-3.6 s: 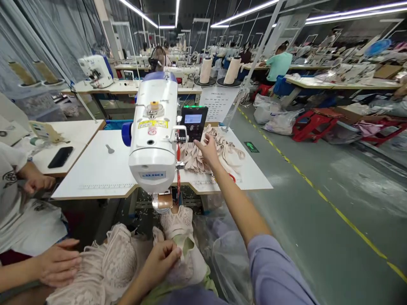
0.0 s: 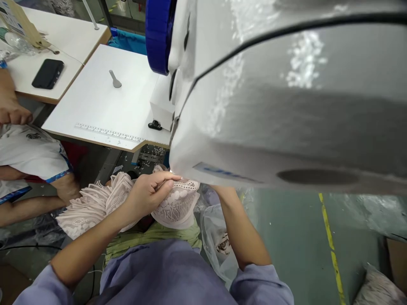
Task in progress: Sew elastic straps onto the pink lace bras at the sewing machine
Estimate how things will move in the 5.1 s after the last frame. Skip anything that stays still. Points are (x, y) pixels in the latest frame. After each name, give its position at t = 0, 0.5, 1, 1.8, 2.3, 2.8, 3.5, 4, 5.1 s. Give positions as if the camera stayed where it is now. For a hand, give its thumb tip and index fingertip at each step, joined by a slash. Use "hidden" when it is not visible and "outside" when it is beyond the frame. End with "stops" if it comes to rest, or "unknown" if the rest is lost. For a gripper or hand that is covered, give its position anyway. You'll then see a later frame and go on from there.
pink lace bra: (176, 202) (175, 202) (177, 203) (186, 231) (181, 231) (169, 229) (176, 228) (178, 226) (180, 223)
thread snips on red ribbon: hidden hidden hidden hidden (187, 179) (241, 221) (181, 251) (181, 253) (183, 263)
pink elastic strap: hidden hidden hidden (195, 209) (183, 216) (171, 219) (169, 223) (169, 222) (170, 230)
left hand: (169, 187)/(178, 183) (169, 186)/(177, 184) (172, 193)/(175, 186) (181, 223)/(177, 224) (175, 221)/(173, 224) (162, 225)/(163, 224) (167, 231)/(167, 226) (166, 231)/(166, 227) (167, 239)/(161, 241)

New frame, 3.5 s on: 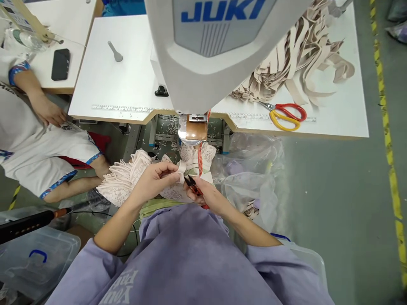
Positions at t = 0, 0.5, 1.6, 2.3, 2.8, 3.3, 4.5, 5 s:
pink lace bra: (189, 174) (191, 173) (193, 171) (192, 170) (186, 174) (188, 171) (200, 177) (193, 168)
thread snips on red ribbon: (195, 188) (193, 189) (194, 197) (194, 201) (220, 185) hidden hidden (293, 91)
pink elastic strap: (182, 170) (183, 170) (184, 177) (181, 179) (178, 174) (186, 170) hidden (194, 171)
left hand: (180, 175)/(181, 174) (180, 175)/(180, 175) (182, 183)/(178, 187) (181, 188)/(176, 191) (173, 182)/(170, 186) (184, 173)/(183, 176) (201, 183)/(195, 185) (196, 176)/(195, 166)
right hand: (193, 176)/(184, 191) (190, 177)/(184, 191) (187, 179)/(188, 193) (187, 183)/(185, 197) (213, 170)/(210, 184) (192, 184)/(196, 177) unknown

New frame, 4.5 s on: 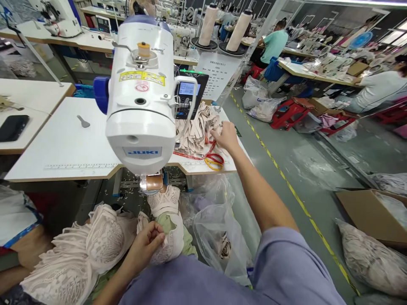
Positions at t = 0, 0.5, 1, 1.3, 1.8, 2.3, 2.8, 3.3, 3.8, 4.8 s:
pink lace bra: (167, 227) (159, 218) (161, 220) (163, 223) (154, 226) (151, 226) (151, 231) (150, 230) (151, 229) (161, 227)
red and yellow scissors: (212, 159) (212, 159) (212, 159) (212, 159) (213, 166) (227, 193) (180, 238) (177, 240) (179, 236) (199, 177)
pink elastic strap: hidden (161, 222) (159, 218) (161, 214) (156, 216) (155, 219) (154, 222) (151, 224) (152, 222) hidden
left hand: (167, 233)/(163, 237) (162, 227)/(161, 216) (163, 230)/(154, 237) (159, 223)/(151, 236) (153, 221)/(148, 233) (150, 221)/(152, 227) (152, 231)/(155, 236) (152, 235)/(154, 241) (153, 233)/(153, 242) (156, 225)/(154, 236)

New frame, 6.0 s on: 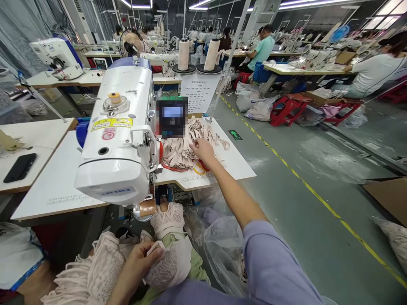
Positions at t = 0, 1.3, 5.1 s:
pink lace bra: (169, 250) (153, 261) (156, 228)
pink elastic strap: (193, 147) (161, 234) hidden
left hand: (164, 248)/(160, 258) (156, 251)/(146, 268) (145, 218)/(151, 213)
right hand: (192, 146)/(194, 146) (153, 254)/(147, 255) unknown

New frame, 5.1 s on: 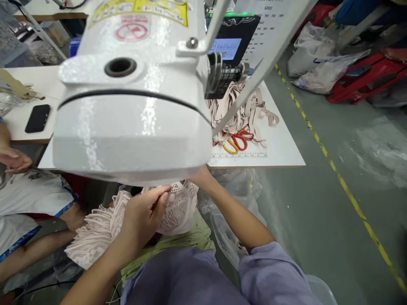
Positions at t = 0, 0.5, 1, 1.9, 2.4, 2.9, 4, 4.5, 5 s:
pink lace bra: (177, 208) (180, 203) (177, 202) (179, 200) (180, 201) (181, 201) (173, 198) (172, 197) (185, 235)
pink elastic strap: hidden hidden hidden hidden hidden hidden hidden (164, 182) (127, 192)
left hand: (165, 195)/(171, 189) (162, 198)/(167, 192) (159, 200)/(153, 189) (178, 202)/(176, 183) (177, 201)/(176, 182) (172, 202)/(168, 184) (169, 192)/(153, 182) (167, 196)/(152, 187) unknown

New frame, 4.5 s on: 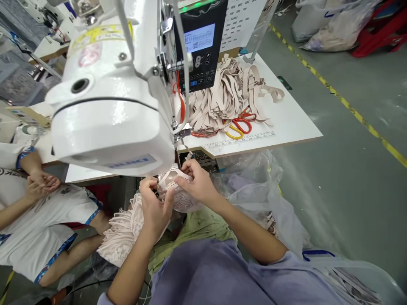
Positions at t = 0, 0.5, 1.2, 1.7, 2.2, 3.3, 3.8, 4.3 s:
pink lace bra: (177, 189) (193, 222) (172, 222) (173, 210) (179, 210) (179, 203) (173, 203) (168, 203)
pink elastic strap: (167, 176) (137, 190) (96, 209) (142, 213) (172, 217) (179, 214) (172, 210) (165, 203)
right hand: (176, 179)/(182, 173) (190, 208)/(188, 208) (204, 221)/(204, 223) (192, 209)/(198, 205) (175, 221)/(178, 222) (181, 209)/(183, 210) (179, 210)/(182, 209) (177, 216)/(178, 210)

